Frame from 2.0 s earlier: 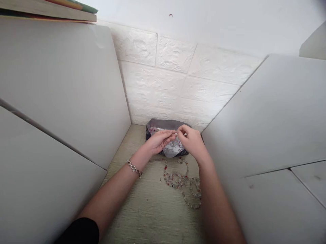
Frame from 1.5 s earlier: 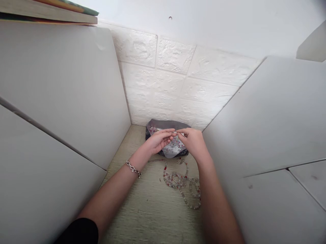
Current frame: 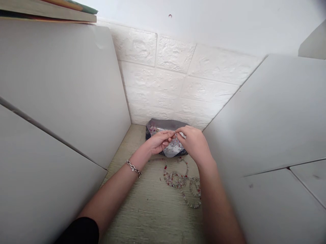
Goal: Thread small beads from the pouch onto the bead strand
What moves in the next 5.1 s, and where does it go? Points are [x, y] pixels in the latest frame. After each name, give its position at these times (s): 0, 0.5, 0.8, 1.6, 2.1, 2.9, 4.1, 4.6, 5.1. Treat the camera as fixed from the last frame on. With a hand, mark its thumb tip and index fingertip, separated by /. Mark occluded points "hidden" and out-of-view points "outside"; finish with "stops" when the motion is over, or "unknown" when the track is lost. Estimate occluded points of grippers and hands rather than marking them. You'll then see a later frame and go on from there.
left hand: [175, 134]/[175, 135] [175, 133]/[175, 135] [174, 133]/[174, 135] [175, 133]/[174, 135] [173, 131]/[171, 134] [170, 126]/[171, 131] stops

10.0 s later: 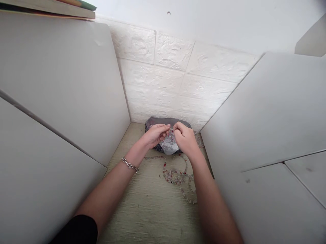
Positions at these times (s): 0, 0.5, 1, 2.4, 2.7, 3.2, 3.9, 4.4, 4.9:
left hand: [172, 126]/[169, 131] [169, 131]/[172, 124] [172, 128]/[176, 127] [171, 127]/[170, 128] [170, 127]/[169, 128] [171, 127]/[171, 130] [174, 131]/[172, 134] stops

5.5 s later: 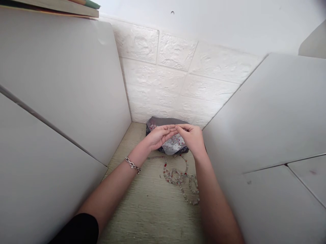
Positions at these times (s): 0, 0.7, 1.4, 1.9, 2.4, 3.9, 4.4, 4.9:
left hand: [173, 131]/[177, 127] [172, 126]/[173, 128] [173, 125]/[172, 129] [173, 124]/[174, 129] [173, 124]/[174, 129] [174, 126]/[174, 129] stops
right hand: [178, 128]/[173, 127] [180, 127]/[181, 133] stops

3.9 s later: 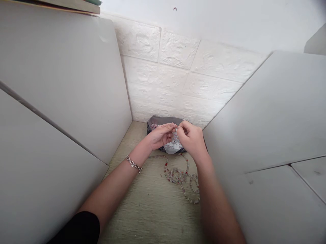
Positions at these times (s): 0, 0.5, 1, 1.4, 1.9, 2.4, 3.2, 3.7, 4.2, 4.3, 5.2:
multicolored bead strand: [177, 127] [178, 127] [178, 128] [177, 127] [177, 127] [178, 127] [178, 128] [183, 127] [185, 125] [185, 125] [183, 129]
left hand: [175, 125]/[175, 128] [174, 125]/[176, 128] [176, 126]/[177, 129] [176, 127]/[177, 128] [175, 126]/[177, 127] [175, 125]/[177, 127] [176, 126]/[177, 128] [168, 132]/[170, 132] [171, 141]/[172, 144] [170, 140]/[171, 143] [177, 129]/[176, 130]
right hand: [179, 128]/[180, 134] [179, 128]/[180, 134] [179, 128]/[181, 134] [179, 127]/[181, 133] [178, 128]/[179, 134] [179, 129]/[180, 134] [179, 129]/[181, 135] [185, 129]/[186, 133] [188, 127]/[188, 132] [188, 127]/[189, 132] [186, 131]/[187, 137]

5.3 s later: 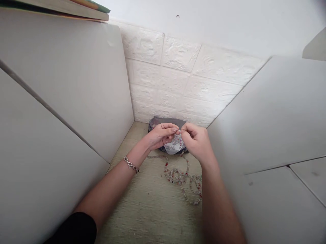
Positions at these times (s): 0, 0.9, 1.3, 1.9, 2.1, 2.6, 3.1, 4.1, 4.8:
multicolored bead strand: [181, 131] [183, 130] [181, 131] [180, 130] [178, 130] [175, 131] [178, 129] [201, 138] [182, 134]
left hand: [178, 131]/[176, 132] [178, 128]/[177, 131] [178, 129]/[177, 132] [179, 130]/[179, 132] [179, 131]/[178, 132] [177, 127]/[172, 132] [178, 125]/[178, 129] [175, 144]/[173, 139] [169, 124]/[170, 124]
right hand: [183, 133]/[183, 138] [185, 134]/[187, 140] [184, 133]/[184, 139] [181, 133]/[182, 138] [179, 133]/[182, 139] [176, 134]/[174, 136] [177, 129]/[180, 140] [219, 114]/[202, 113] [183, 130]/[181, 137]

